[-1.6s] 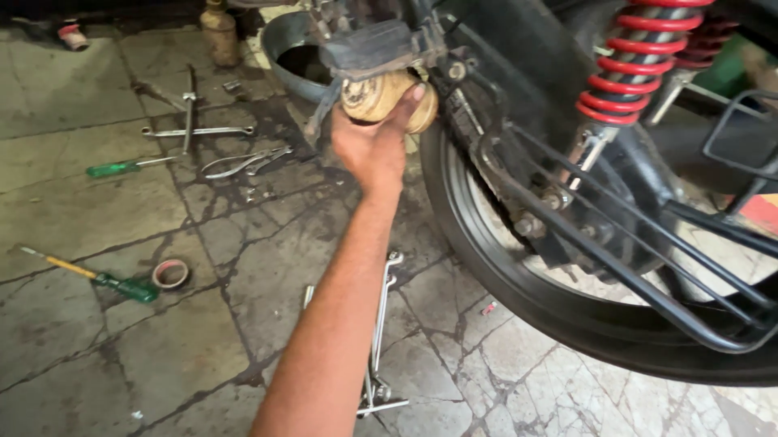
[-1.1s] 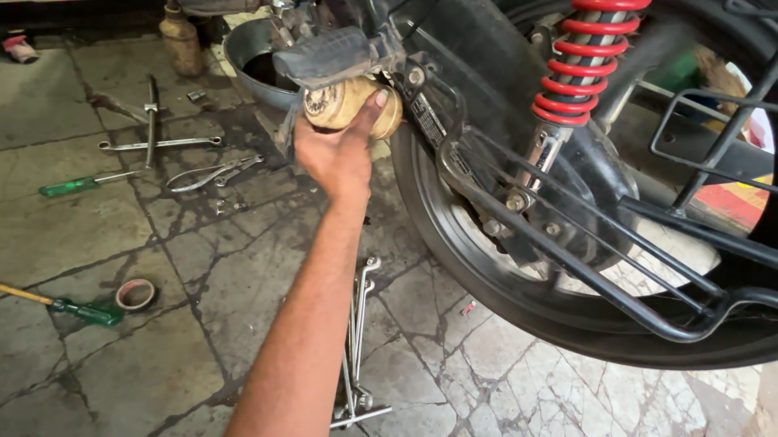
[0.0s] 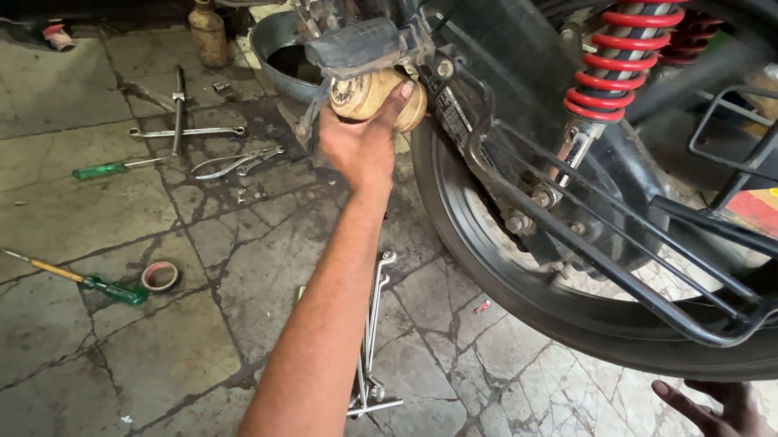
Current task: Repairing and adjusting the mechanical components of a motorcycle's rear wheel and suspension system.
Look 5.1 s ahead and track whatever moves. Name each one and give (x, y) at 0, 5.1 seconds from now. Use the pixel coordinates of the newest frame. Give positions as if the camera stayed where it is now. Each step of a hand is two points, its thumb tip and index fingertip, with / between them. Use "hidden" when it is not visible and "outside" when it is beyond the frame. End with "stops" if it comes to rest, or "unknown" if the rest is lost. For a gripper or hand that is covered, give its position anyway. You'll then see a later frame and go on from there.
yellow oil bottle with red cap: (376, 96) (262, 252)
motorcycle rear wheel: (620, 200) (666, 245)
left hand: (403, 87)/(362, 85) (239, 274)/(274, 256)
right hand: (660, 387)/(708, 361) (684, 420)/(716, 406)

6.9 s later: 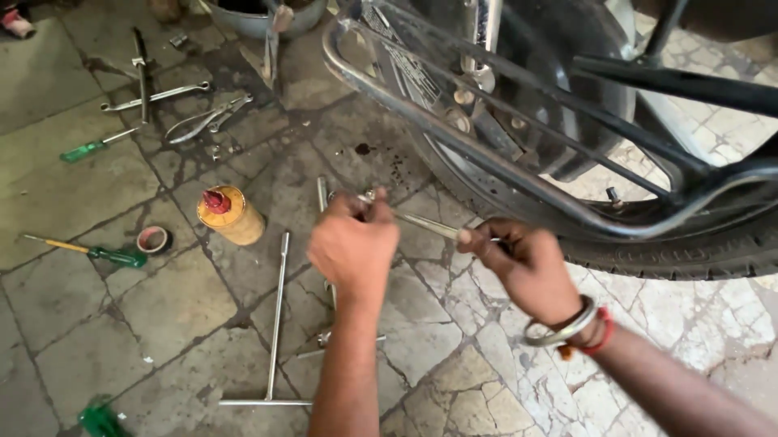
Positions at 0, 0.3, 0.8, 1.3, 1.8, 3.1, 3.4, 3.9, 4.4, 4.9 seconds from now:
long silver ring spanner: (421, 222) (489, 213) (448, 200) (413, 189) (405, 186) (451, 235) (434, 229) (409, 183) (388, 144) (385, 151)
left hand: (373, 185)/(363, 205) (481, 197)/(483, 200) (368, 112)/(389, 116) (389, 112)/(414, 128) (367, 66)/(349, 31) (394, 113)/(413, 152) (390, 129)/(402, 149) (420, 92)/(413, 102) (416, 147)/(395, 171) (396, 149)/(389, 166)
right hand: (466, 242)/(467, 251) (486, 188)/(494, 221) (408, 238)/(402, 212) (403, 225)/(409, 242) (387, 222)/(416, 249) (611, 301)/(595, 308) (640, 190)/(619, 177) (588, 41)/outside (582, 42)/(582, 7) (568, 48)/(564, 30)

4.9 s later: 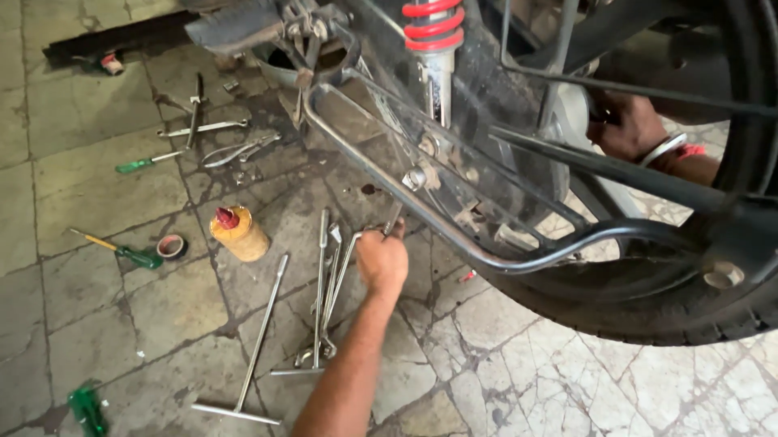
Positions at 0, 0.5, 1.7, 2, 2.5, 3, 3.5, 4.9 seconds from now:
long silver ring spanner: (394, 218) (483, 288) (386, 212) (381, 212) (489, 295) (462, 316) (386, 215) (427, 368)
silver offset ring spanner: (339, 285) (339, 285) (339, 285) (339, 285) (339, 285) (339, 285) hidden (368, 294)
left hand: (401, 219)/(395, 233) (520, 287)/(514, 321) (408, 208)/(392, 207) (375, 221)/(376, 220) (482, 254)/(484, 282) (375, 219)/(410, 255) (406, 200)/(400, 219) (368, 263)/(363, 257)
right hand: (580, 135)/(578, 118) (575, 129)/(574, 110) (586, 137)/(587, 103) (577, 136)/(581, 116) (583, 131)/(584, 103) (586, 134)/(588, 116) (584, 141)/(584, 115) outside/(537, 421)

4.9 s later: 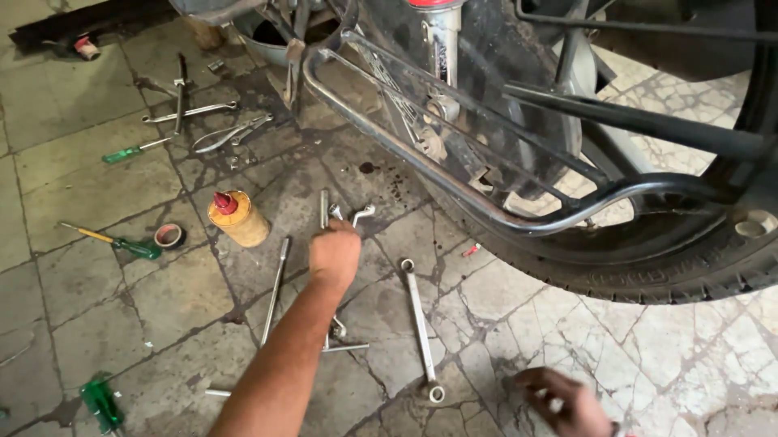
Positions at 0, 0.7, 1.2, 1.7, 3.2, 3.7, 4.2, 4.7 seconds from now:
silver offset ring spanner: (344, 267) (407, 243) (396, 201) (400, 203) (412, 219) (437, 270) (441, 281) (392, 199)
left hand: (343, 236)/(337, 230) (386, 176)/(392, 174) (392, 172)/(385, 162) (399, 172)/(393, 160) (403, 174)/(392, 165) (402, 171)/(406, 195) (392, 179)/(409, 210) (386, 186)/(381, 169)
right hand: (528, 397)/(517, 380) (404, 283)/(403, 251) (377, 253)/(370, 255) (378, 242)/(378, 233) (395, 255)/(393, 246) (430, 291)/(447, 321) (439, 336)/(465, 367) (378, 251)/(371, 236)

